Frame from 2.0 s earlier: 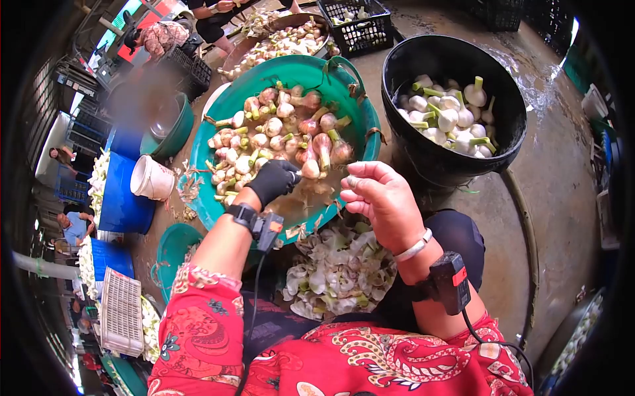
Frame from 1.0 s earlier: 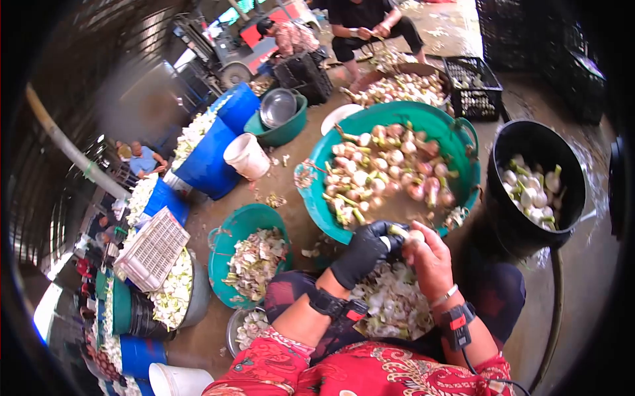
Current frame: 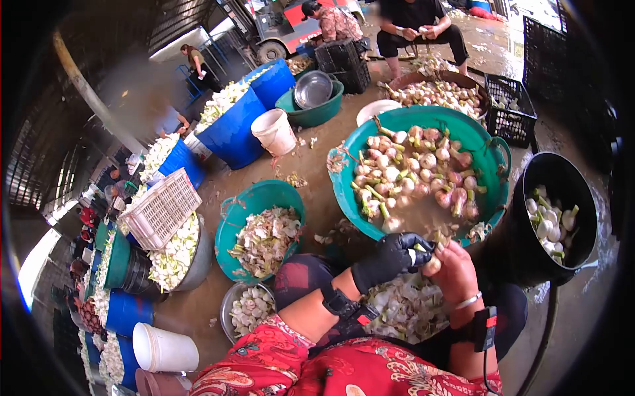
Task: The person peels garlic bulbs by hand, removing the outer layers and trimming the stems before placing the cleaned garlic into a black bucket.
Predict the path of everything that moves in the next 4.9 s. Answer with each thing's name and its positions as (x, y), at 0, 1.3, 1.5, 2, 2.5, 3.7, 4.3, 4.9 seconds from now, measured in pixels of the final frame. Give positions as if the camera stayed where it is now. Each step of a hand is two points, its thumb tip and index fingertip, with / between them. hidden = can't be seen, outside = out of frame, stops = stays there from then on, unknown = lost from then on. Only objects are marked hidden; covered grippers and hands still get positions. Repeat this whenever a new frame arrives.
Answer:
small garlic bulb with long stem: hidden hidden hidden hidden (407, 189) (431, 244) (426, 247) (416, 291)
left hand: (425, 254)/(429, 250) (374, 212)/(383, 203) (378, 196)/(388, 194) (376, 211)/(376, 201) (389, 191)/(388, 185) (411, 247)/(420, 237) (411, 258)/(417, 251) (395, 251)/(405, 241)
right hand: (439, 250)/(435, 249) (442, 251)/(441, 245) (450, 248)/(449, 239) (440, 248)/(439, 243) (429, 247)/(435, 227) (424, 255)/(432, 232) (428, 247)/(425, 246) (421, 290)/(411, 279)

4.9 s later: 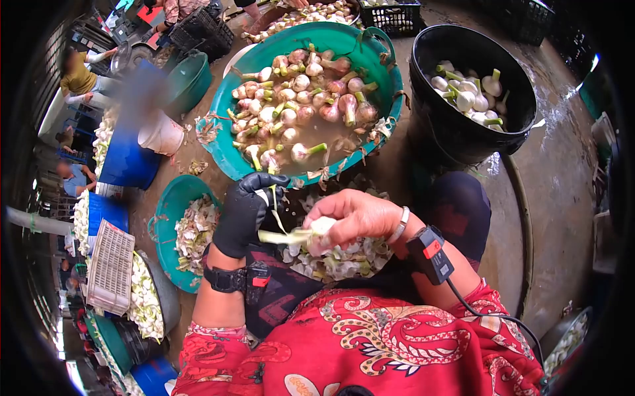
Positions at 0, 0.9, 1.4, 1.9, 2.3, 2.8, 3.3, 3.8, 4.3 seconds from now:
small garlic bulb with long stem: (321, 231) (326, 185) (342, 160) (212, 188) hidden hidden hidden hidden hidden
garlic bulb with green stem: (300, 152) (300, 152) (300, 152) (300, 152) (300, 152) (320, 149) (311, 159) (313, 172) (322, 191)
left hand: (278, 195)/(286, 179) (283, 178)/(298, 168) (295, 202)/(295, 181) (207, 201)/(207, 180) (174, 260)/(173, 255) (312, 158)/(323, 145) (292, 145)/(300, 143) (291, 172)/(298, 161) (296, 184)/(295, 162)
right hand: (324, 227)/(309, 219) (336, 187)/(318, 167) (332, 173)/(334, 147) (344, 157)/(349, 168) (347, 149)/(347, 151) (349, 146)/(347, 138) (305, 179)/(310, 133) (313, 170)/(309, 151) (323, 166)/(305, 180)

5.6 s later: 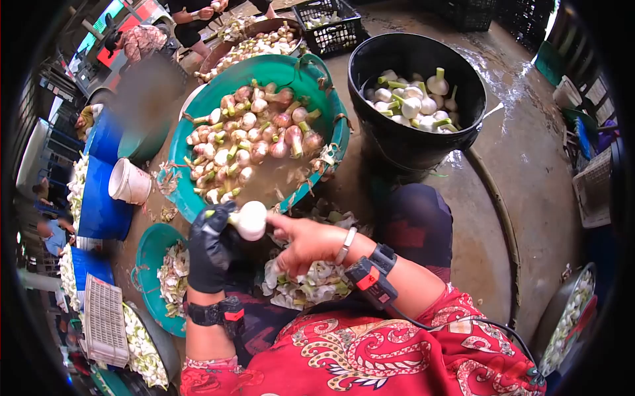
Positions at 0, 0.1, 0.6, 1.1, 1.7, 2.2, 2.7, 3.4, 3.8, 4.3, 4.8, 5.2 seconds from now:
garlic bulb with green stem: (251, 220) (277, 208) (408, 108) stops
garlic bulb with green stem: hidden hidden (247, 175) (255, 181) (282, 215) (285, 207) (280, 210) (278, 234) (270, 223) (270, 218) (243, 205) (345, 127)
left hand: (224, 212)/(234, 205) (232, 207)/(244, 199) (250, 188)/(245, 167) (257, 184)/(254, 161) (243, 211)/(253, 198) (252, 218)/(258, 209) (251, 226)/(256, 211) (252, 225)/(254, 208) (231, 222)/(235, 211) (239, 222)/(244, 212) (202, 212)/(214, 201) (225, 195)/(229, 184)
right hand: (279, 260)/(263, 222) (278, 234)/(267, 202) (315, 166)/(312, 158) (264, 184)/(274, 169) (261, 240)/(259, 196) (267, 217)/(266, 195) (268, 215)/(264, 197) (269, 213)/(264, 228) (271, 216)/(265, 213) (273, 222)/(271, 210) (307, 239)/(307, 237) (339, 151)/(311, 143)

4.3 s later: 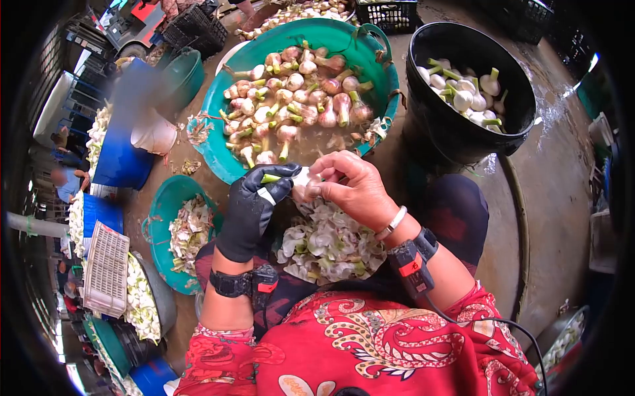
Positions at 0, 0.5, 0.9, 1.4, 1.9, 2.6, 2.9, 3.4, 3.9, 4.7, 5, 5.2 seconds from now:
garlic bulb with green stem: (305, 183) (279, 166) (397, 104) (436, 66) stops
large garlic bulb with green stem: (288, 133) (288, 133) (288, 133) (291, 133) (300, 174) (309, 176) (312, 180) (309, 188) (310, 190) (301, 198) (301, 196) (314, 181)
left hand: (283, 180)/(290, 170) (240, 165)/(255, 154) (271, 149)/(275, 139) (281, 149)/(283, 148) (272, 178)/(278, 161) (287, 181)/(294, 170) (291, 193)/(296, 173) (286, 197)/(293, 180) (289, 186)/(295, 174) (272, 200)/(282, 189) (280, 202)/(280, 195) (278, 209)/(265, 184)
right hand: (319, 186)/(321, 173) (346, 212)/(346, 209) (411, 123)/(379, 110) (381, 122)/(370, 116) (300, 197)/(300, 151) (311, 186)/(311, 156) (314, 187)/(313, 160) (314, 186)/(312, 166) (319, 177)/(304, 174) (302, 217)/(293, 180) (298, 216)/(301, 173) (305, 188)/(307, 172)

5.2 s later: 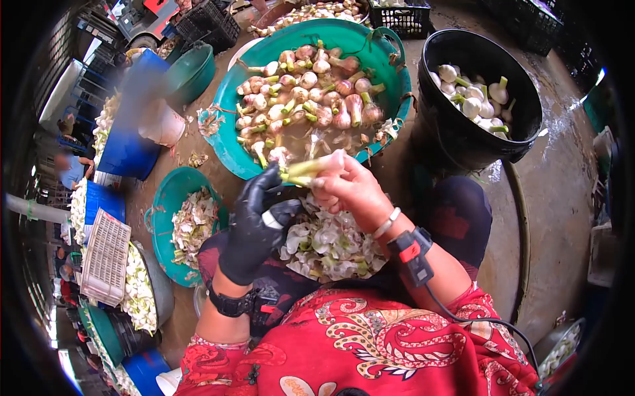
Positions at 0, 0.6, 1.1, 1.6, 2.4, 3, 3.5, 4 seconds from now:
large garlic bulb with green stem: (330, 173) (269, 165) (317, 174) (312, 165) (459, 84) stops
pink-streaked garlic bulb: (280, 156) (280, 156) (280, 156) (280, 156) (281, 156) (299, 153) (326, 173) (327, 179)
left hand: (291, 201)/(279, 176) (250, 167)/(258, 159) (307, 183)/(301, 169) (281, 177)/(286, 163) (274, 158)/(281, 146) (280, 155)/(287, 142) (294, 174)/(301, 167) (302, 181)/(308, 171)
right hand: (319, 182)/(320, 167) (359, 155)/(346, 150) (327, 179)/(334, 176) (354, 164)/(355, 170) (410, 124)/(396, 121) (320, 169)/(331, 137) (324, 181)/(325, 153) (334, 166)/(321, 167)

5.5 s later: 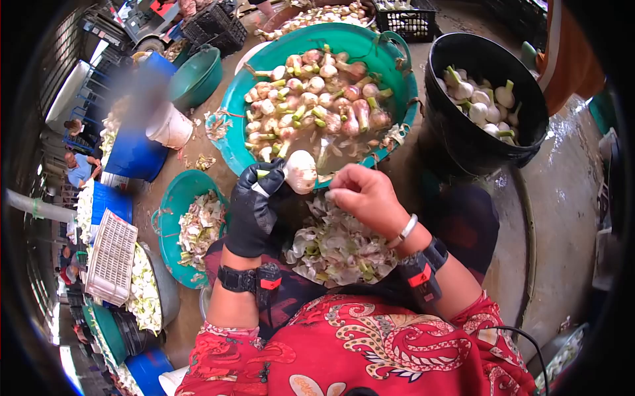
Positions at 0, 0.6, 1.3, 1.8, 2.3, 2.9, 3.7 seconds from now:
pink-streaked garlic bulb: (301, 171) (329, 170) (327, 169) (331, 170) (324, 165) (307, 162) (512, 104)
left hand: (274, 176)/(278, 165) (337, 204)/(336, 191) (337, 197)/(328, 187) (338, 200)/(336, 189) (306, 180)/(307, 170) (276, 173)/(290, 161) (297, 170)/(299, 160)
right hand: (331, 201)/(334, 196) (342, 176)/(344, 179) (350, 172)/(348, 174) (353, 173)/(353, 175) (346, 170)/(355, 167) (366, 200)/(362, 182) (369, 159)/(367, 147)

